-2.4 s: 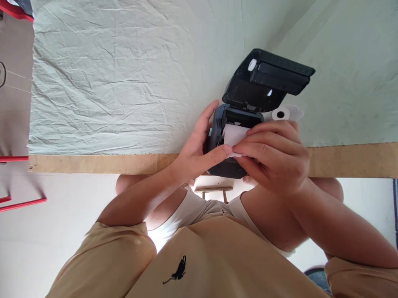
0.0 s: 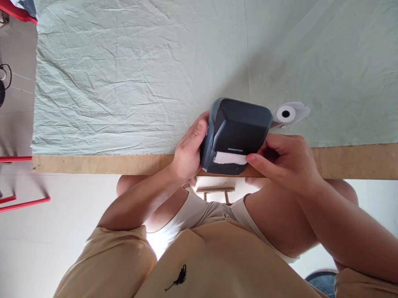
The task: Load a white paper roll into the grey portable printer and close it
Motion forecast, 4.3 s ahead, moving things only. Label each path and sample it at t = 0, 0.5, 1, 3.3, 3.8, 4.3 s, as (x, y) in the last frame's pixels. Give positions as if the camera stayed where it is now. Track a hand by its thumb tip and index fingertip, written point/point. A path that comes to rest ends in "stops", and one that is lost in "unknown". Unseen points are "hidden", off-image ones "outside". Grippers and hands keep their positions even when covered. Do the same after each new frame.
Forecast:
thick white paper roll with small core: (284, 115) (284, 115) hidden (321, 116) (256, 127) (237, 138)
thin white paper roll with wide core: (230, 158) (235, 156) (244, 150) (335, 99) stops
left hand: (195, 111)/(221, 126) (211, 115)/(228, 130) (227, 149)/(237, 132) unknown
right hand: (236, 153)/(265, 163) (244, 151)/(278, 176) (259, 135)/(250, 141) (282, 130)/(304, 103) (251, 128)/(244, 128) (239, 148)/(238, 161)

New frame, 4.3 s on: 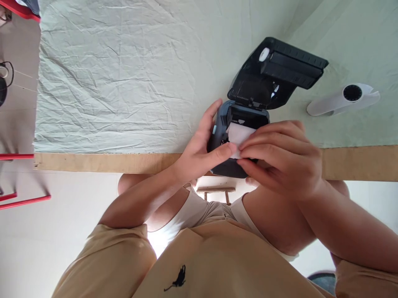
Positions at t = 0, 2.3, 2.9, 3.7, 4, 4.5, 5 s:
grey portable printer: (238, 137) (240, 137) (245, 139) (244, 145) (245, 140) (242, 136) (242, 136)
thick white paper roll with small core: (241, 137) (233, 161) (240, 155) (250, 151) (283, 143) (286, 119) (282, 117)
left hand: (225, 146)/(226, 103) (208, 112)/(232, 126) (234, 131)/(234, 128) (238, 163)/(246, 120) (233, 146)/(235, 112) (231, 133)/(227, 107) (229, 135)/(227, 108)
right hand: (242, 147)/(241, 160) (244, 157)/(260, 102) (262, 151)/(274, 111) (252, 142)/(245, 135) (271, 149)/(273, 117) (265, 128)/(271, 115) (295, 108)/(327, 74)

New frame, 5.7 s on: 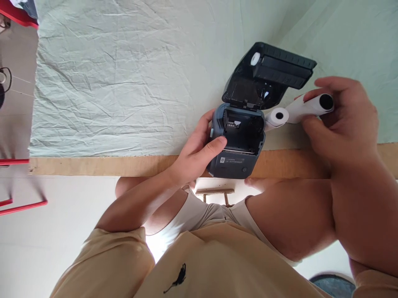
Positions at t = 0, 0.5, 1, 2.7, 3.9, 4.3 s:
thin white paper roll with wide core: (310, 107) (305, 108) hidden (234, 166) (225, 160) (233, 157)
left hand: (224, 137)/(225, 111) (226, 137)/(226, 111) (225, 137)/(225, 112) (233, 160)/(229, 117) (221, 115)/(225, 118) (224, 123)/(232, 119)
right hand: (288, 118)/(302, 86) (278, 123)/(292, 92) unknown

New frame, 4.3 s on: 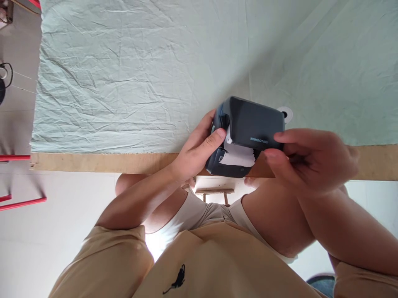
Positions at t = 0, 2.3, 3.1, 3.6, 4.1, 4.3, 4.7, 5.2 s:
thick white paper roll with small core: (286, 114) (286, 114) (280, 118) (280, 117) (314, 125) (266, 134) (251, 128) (240, 138)
thin white paper roll with wide core: (238, 154) (341, 110) (333, 99) stops
right hand: (261, 145)/(260, 145) (299, 120)/(321, 106) (261, 124)/(269, 107) (267, 127)/(266, 109) (273, 143)/(289, 113) (257, 138)/(270, 137) (248, 126)/(248, 136) (238, 148)/(243, 163)

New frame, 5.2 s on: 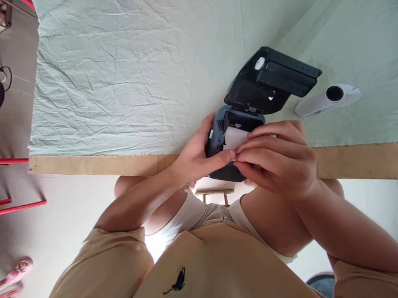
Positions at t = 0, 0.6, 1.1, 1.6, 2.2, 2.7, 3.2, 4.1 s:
thick white paper roll with small core: (237, 139) (239, 144) (239, 161) (233, 163) (232, 162) (228, 162) (242, 141) (245, 152)
left hand: (231, 158)/(234, 119) (235, 167)/(223, 104) (237, 170)/(228, 105) (238, 151)/(231, 120) (209, 118)/(227, 102) unknown
right hand: (235, 149)/(240, 164) (271, 138)/(318, 69) (251, 148)/(254, 128) (241, 151)/(246, 111) (242, 153)/(252, 105) (236, 163)/(250, 105) (290, 135)/(303, 122) (249, 139)/(241, 145)

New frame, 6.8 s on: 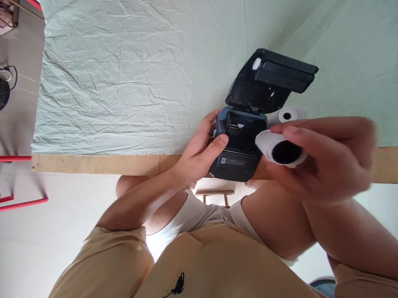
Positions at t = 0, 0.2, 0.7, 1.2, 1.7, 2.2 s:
thin white paper roll with wide core: (280, 148) (254, 134) (241, 136) (243, 142) (242, 147) (234, 166)
left hand: (227, 135)/(228, 111) (226, 138)/(228, 112) (228, 139)/(229, 113) (233, 167)/(231, 113) (242, 165)/(236, 112) (238, 147)/(231, 119)
right hand: (260, 151)/(268, 134) (247, 137)/(251, 139) (250, 134)/(242, 145) (252, 156)/(250, 158) (296, 148)/(322, 93) (253, 146)/(273, 168)

